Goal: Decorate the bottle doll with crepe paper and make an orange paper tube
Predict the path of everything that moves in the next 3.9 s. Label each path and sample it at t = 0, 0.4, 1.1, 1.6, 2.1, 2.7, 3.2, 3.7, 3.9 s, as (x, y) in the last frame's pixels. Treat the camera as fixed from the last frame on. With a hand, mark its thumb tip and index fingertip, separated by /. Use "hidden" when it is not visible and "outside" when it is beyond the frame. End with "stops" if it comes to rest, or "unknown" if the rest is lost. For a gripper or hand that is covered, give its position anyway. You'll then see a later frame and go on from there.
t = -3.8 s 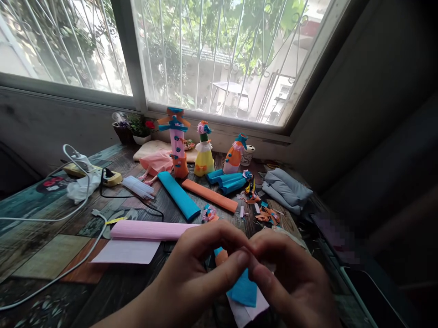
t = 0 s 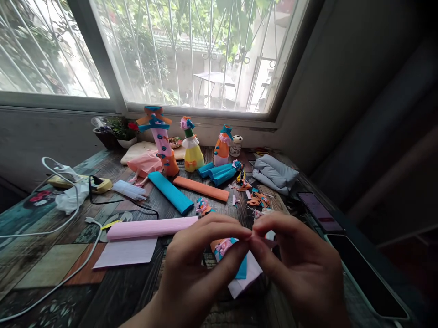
small pink crepe paper strip: (259, 235) (261, 246) (259, 248) (255, 247) (251, 245) (252, 243) (259, 244) (262, 249) (262, 251)
left hand: (244, 246)/(258, 245) (246, 250)/(257, 248) (246, 251)/(251, 253) (244, 250)/(251, 253) (242, 249)/(241, 257) (240, 242)/(252, 242) (243, 249)/(261, 244) (249, 256)/(267, 253) (252, 256)/(265, 255)
right hand: (251, 241)/(256, 234) (251, 249)/(253, 249) (251, 251)/(255, 254) (251, 249)/(252, 254) (248, 250)/(252, 254) (249, 250)/(248, 250) (251, 247)/(258, 244) (250, 251)/(259, 249) (251, 256)/(258, 254)

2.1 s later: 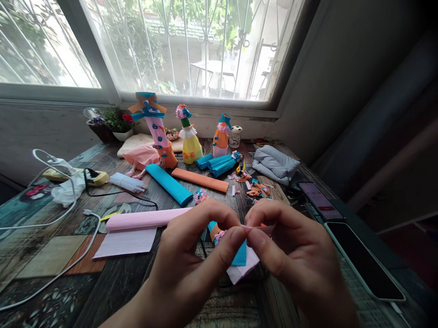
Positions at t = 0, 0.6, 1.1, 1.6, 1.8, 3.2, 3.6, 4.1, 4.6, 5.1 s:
small pink crepe paper strip: (248, 230) (250, 227) (258, 228) (261, 233) (261, 235) (260, 232) stops
left hand: (239, 234)/(238, 242) (238, 226)/(249, 226) (240, 234)/(259, 227) (247, 241)/(266, 236) (250, 240)/(264, 238) (248, 238)/(257, 238) (247, 239)/(254, 237) (248, 240)/(258, 236) (249, 241)/(261, 236) (248, 240)/(263, 225)
right hand: (246, 235)/(250, 239) (246, 234)/(245, 234) (249, 232)/(256, 228) (248, 236)/(257, 232) (249, 240)/(257, 237) (256, 236)/(258, 238) stops

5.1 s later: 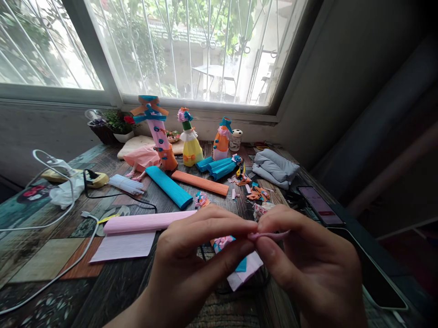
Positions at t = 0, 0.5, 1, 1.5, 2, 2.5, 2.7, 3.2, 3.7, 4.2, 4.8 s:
small pink crepe paper strip: (265, 236) (263, 237) (256, 234) (254, 236) (258, 246) (257, 256) (256, 257) (261, 257) (261, 257) (258, 258) (262, 265)
left hand: (250, 247)/(266, 231) (248, 242)/(252, 245) (243, 236)/(242, 245) (248, 240)/(250, 248) (255, 243)/(256, 243) (255, 253)/(258, 256) (258, 258)/(256, 251) (262, 258)/(270, 264) (259, 262)/(269, 262) (251, 256)/(261, 261) (258, 267)/(267, 267)
right hand: (256, 240)/(258, 243) (254, 241)/(256, 248) (249, 238)/(251, 244) (253, 236)/(253, 240) (253, 250)/(258, 250) (254, 263)/(262, 258) (255, 268)/(263, 264) (253, 269)/(267, 258) (252, 269)/(265, 259) (256, 268)/(263, 260) (253, 276)/(266, 265)

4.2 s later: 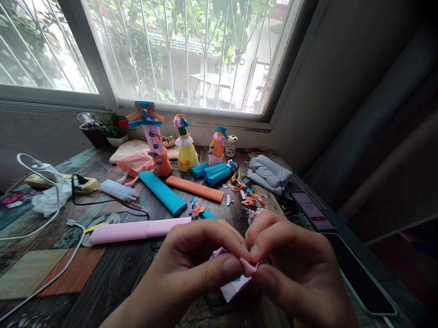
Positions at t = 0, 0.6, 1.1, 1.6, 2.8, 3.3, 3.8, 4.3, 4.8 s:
small pink crepe paper strip: (248, 268) (252, 274) (252, 269) (247, 262) (255, 280) (246, 308) (254, 315) (217, 326) (207, 297)
left hand: (241, 266)/(251, 270) (248, 276)/(256, 277) (248, 272)/(264, 278) (244, 263)/(254, 262) (243, 281)/(259, 290) (231, 309)/(234, 300) (239, 310)/(232, 315) (212, 326)/outside (207, 300)/(208, 304)
right hand: (246, 277)/(253, 269) (244, 286)/(256, 275) (242, 287)/(257, 269) (248, 272)/(250, 266) (244, 276)/(253, 282) (269, 314)/(246, 325) (260, 323)/(251, 305) outside (206, 303)/(212, 309)

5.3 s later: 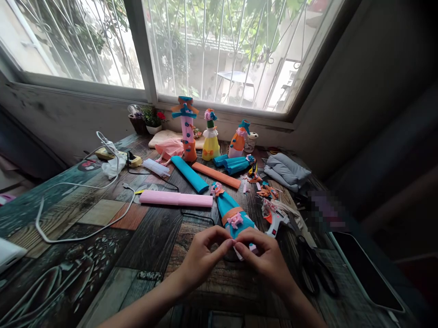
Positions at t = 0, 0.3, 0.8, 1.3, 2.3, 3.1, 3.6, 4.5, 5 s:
small pink crepe paper strip: (234, 242) (225, 239) (224, 243) (224, 241) (215, 235) (232, 231) (245, 204) (239, 215) hidden
white hot glue gun: (276, 217) (276, 217) (274, 217) (300, 206) (274, 229) (265, 235) (307, 230) (324, 230) (338, 226)
left hand: (233, 242)/(232, 244) (224, 238)/(222, 241) (224, 240)/(221, 244) (224, 239)/(221, 244) (213, 234)/(213, 237) (230, 231)/(231, 235) (249, 202)/(244, 206) (241, 216)/(237, 220) (271, 179)/(266, 181)
right hand: (238, 243)/(237, 248) (275, 213)/(274, 230) (271, 220)/(278, 235) (297, 212)/(293, 212) (276, 241)/(267, 243) (275, 258)/(263, 267) (301, 247)/(290, 255) (307, 244)/(295, 249) (319, 237)/(307, 238)

